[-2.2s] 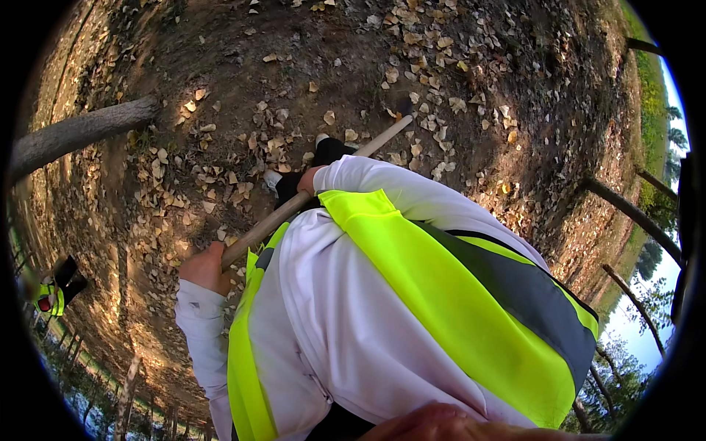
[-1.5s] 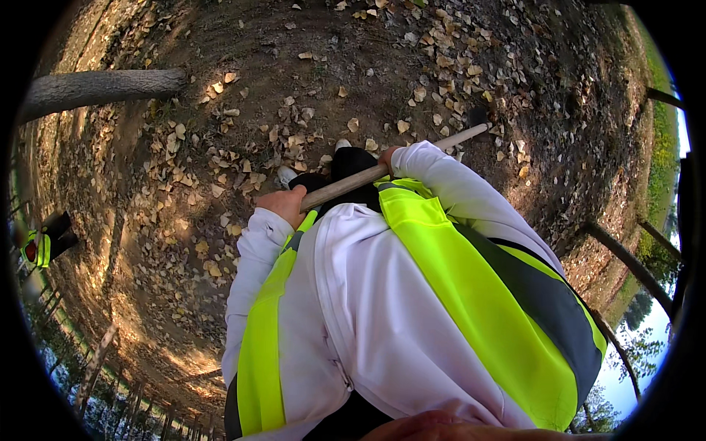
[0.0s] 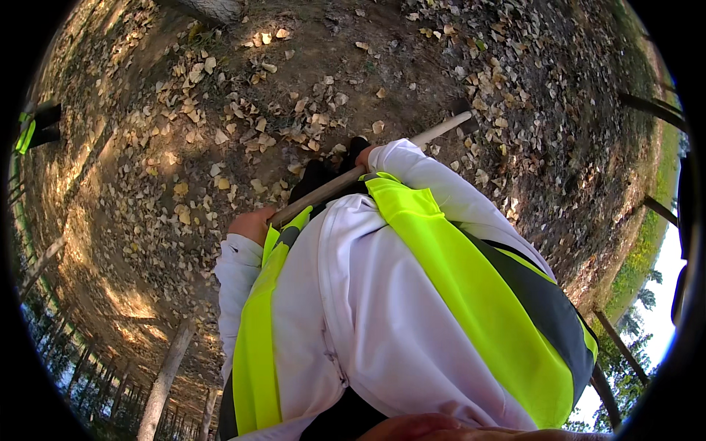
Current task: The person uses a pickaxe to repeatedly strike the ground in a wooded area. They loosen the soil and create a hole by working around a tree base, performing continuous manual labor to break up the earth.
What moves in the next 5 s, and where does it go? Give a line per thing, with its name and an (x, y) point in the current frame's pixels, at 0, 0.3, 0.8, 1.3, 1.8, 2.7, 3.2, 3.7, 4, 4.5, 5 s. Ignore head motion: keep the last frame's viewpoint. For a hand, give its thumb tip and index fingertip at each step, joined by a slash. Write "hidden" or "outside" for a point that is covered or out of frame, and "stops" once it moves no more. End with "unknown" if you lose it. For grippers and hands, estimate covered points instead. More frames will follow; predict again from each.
wooden-handled pickaxe: (353, 175) (294, 197) (308, 194) (273, 211) (272, 191) (276, 186) stops
left hand: (276, 223)/(273, 215) (234, 274)/(223, 261) (249, 258)/(242, 248) (220, 276)/(209, 271) (211, 244)/(194, 238) (214, 243)/(200, 235) (219, 246)/(204, 243) (224, 251)/(210, 249) (220, 249)/(207, 247) (222, 252)/(206, 249) (213, 255)/(199, 245)
right hand: (365, 177)/(357, 170) (311, 196)/(298, 189) (330, 191)/(320, 185) (303, 197)/(291, 194) (313, 171)/(299, 161) (313, 155)/(309, 151) (313, 159)/(309, 154) (315, 156)/(316, 151) (316, 153)/(313, 148) (313, 159)/(311, 154) (308, 180)/(299, 164)

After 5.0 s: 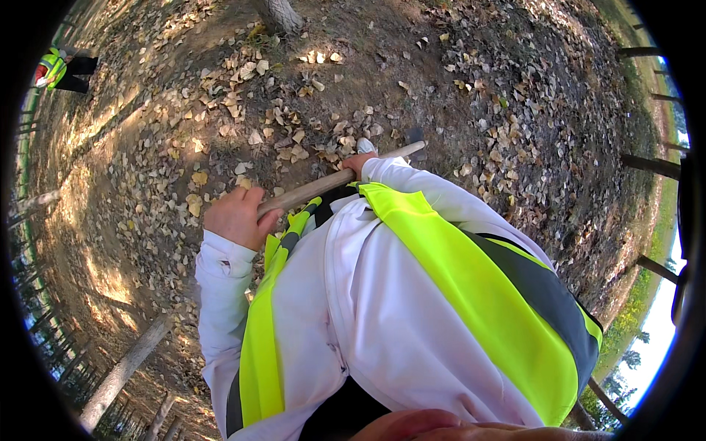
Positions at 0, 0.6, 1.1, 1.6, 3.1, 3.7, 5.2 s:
wooden-handled pickaxe: (338, 179) (340, 181) (366, 146) (335, 157) (344, 149) (368, 123) (343, 146)
left hand: (273, 214)/(260, 199) (266, 238)/(255, 222) (297, 211)/(293, 197) (263, 225)/(255, 209) (294, 219)/(283, 204) (304, 184)/(296, 172) (283, 208)/(278, 192)
right hand: (352, 185)/(345, 170) (347, 180)/(345, 179) (383, 146)/(377, 144) (352, 166)/(341, 161) (356, 154)/(349, 153) (385, 131)/(374, 129) (356, 155)/(348, 156)

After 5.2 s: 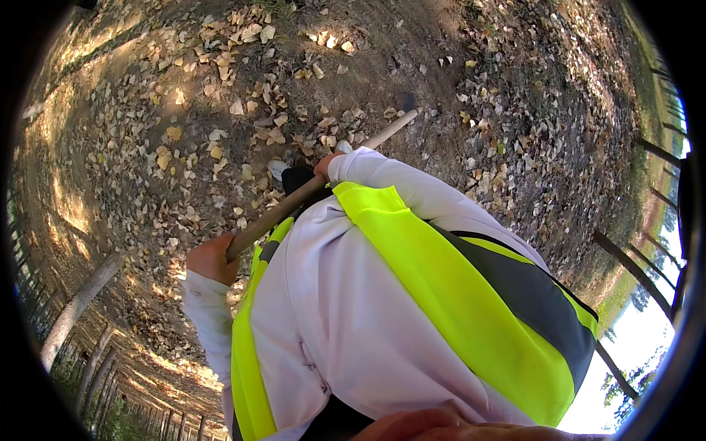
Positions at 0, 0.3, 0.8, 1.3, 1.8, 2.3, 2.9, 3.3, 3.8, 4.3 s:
wooden-handled pickaxe: (313, 184) (335, 170) (295, 173) (303, 182) (284, 191) (281, 170) (257, 156) (254, 172) (264, 160) (287, 133)
left hand: (237, 257)/(234, 240) (263, 240)/(256, 224) (260, 254)/(247, 238) (259, 258)/(251, 241) (240, 266)/(236, 249) (233, 242)/(230, 226) (204, 281)/(200, 272) (213, 236)/(207, 226) (210, 245)/(207, 235) (209, 244)/(202, 231)
right hand: (327, 183)/(319, 179) (352, 165)/(344, 159) (307, 169)/(298, 161) (320, 180)/(313, 173) (297, 180)/(292, 179) (300, 161)/(296, 159) (254, 197)/(251, 195) (269, 164)/(269, 162) (260, 189)/(260, 189) (280, 168)/(274, 162)

